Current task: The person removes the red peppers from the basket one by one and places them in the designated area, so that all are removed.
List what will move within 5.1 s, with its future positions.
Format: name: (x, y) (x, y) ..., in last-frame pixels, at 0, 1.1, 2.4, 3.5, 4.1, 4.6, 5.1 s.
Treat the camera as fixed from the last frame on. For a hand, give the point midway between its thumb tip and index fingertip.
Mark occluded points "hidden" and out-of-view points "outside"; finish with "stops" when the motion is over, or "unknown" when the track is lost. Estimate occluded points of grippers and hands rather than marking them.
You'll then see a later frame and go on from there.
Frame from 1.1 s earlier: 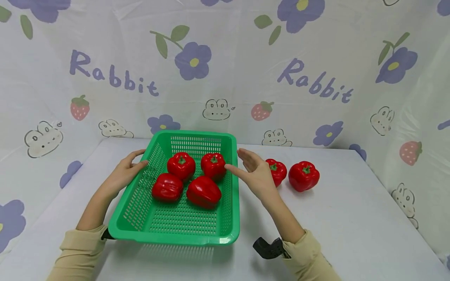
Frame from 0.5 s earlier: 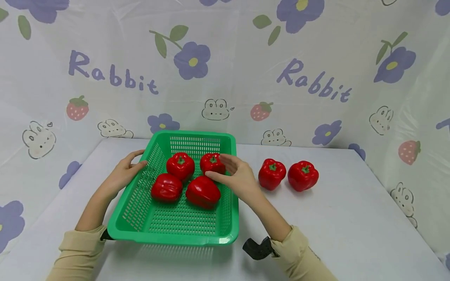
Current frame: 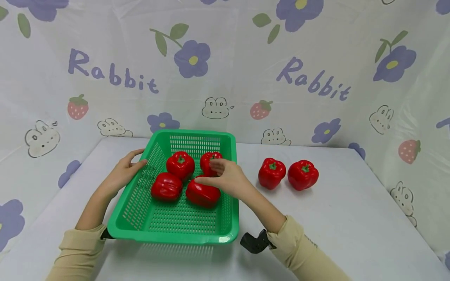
red bell pepper: (202, 193) (202, 193) (200, 189) (200, 172) (219, 156) (255, 144) (288, 143)
right hand: (210, 167) (206, 177) (205, 181) (210, 163) (233, 149) (266, 141) (295, 139)

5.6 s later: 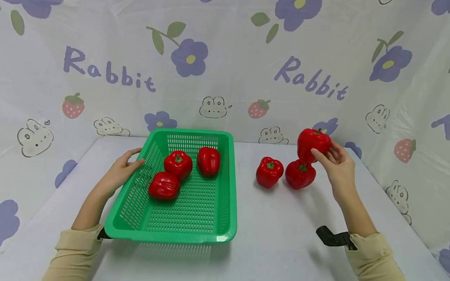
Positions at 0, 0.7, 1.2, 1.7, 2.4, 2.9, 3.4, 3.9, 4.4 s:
red bell pepper: (314, 145) (329, 159) (328, 166) (329, 169) (330, 174) stops
right hand: (317, 143) (331, 156) (330, 163) unknown

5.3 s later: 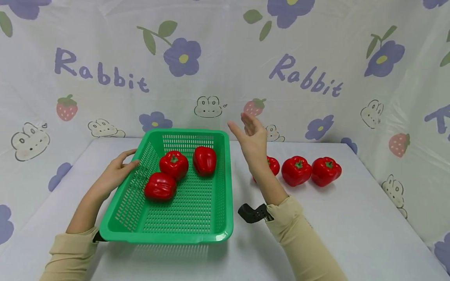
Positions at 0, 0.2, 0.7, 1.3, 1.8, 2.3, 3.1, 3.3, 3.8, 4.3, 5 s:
red bell pepper: (174, 165) (174, 165) (174, 165) (174, 165) (174, 165) (174, 165) (173, 164) (173, 164) (173, 164) (174, 161) (172, 151)
right hand: (240, 119) (233, 117) (213, 114) (195, 126) (187, 138) (184, 148) (184, 158) (184, 159) (185, 159) (185, 157) (182, 146)

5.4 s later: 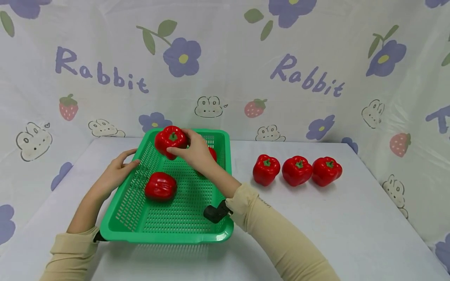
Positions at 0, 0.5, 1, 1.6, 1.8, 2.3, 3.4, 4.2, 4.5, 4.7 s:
red bell pepper: (171, 141) (181, 137) (194, 137) (229, 148) (241, 153) (258, 173) (268, 195) (268, 197) stops
right hand: (183, 139) (193, 134) (206, 136) (239, 145) (251, 150) (267, 169) (274, 186) (273, 188) (274, 186) (273, 180)

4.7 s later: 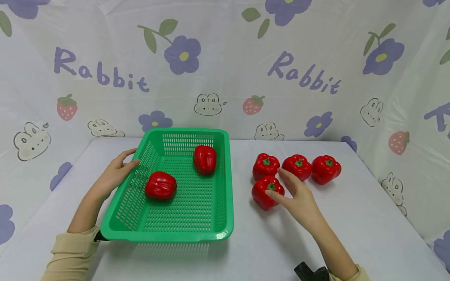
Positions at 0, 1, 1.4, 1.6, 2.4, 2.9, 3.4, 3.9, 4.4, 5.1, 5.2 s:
right hand: (273, 176) (233, 141) (213, 133) (205, 131) (178, 140) (169, 157) (167, 173) (166, 177) (168, 182) (172, 186) (172, 187)

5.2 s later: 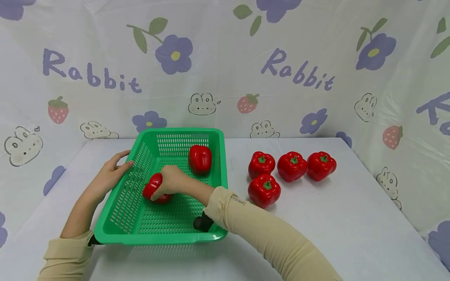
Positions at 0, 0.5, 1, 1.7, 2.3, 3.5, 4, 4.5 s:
red bell pepper: (157, 189) (154, 183) (154, 172) (188, 145) (233, 145) (298, 177) (300, 190) (303, 192)
right hand: (167, 187) (166, 180) (166, 166) (199, 142) (241, 143) (299, 173) (301, 183) (303, 185)

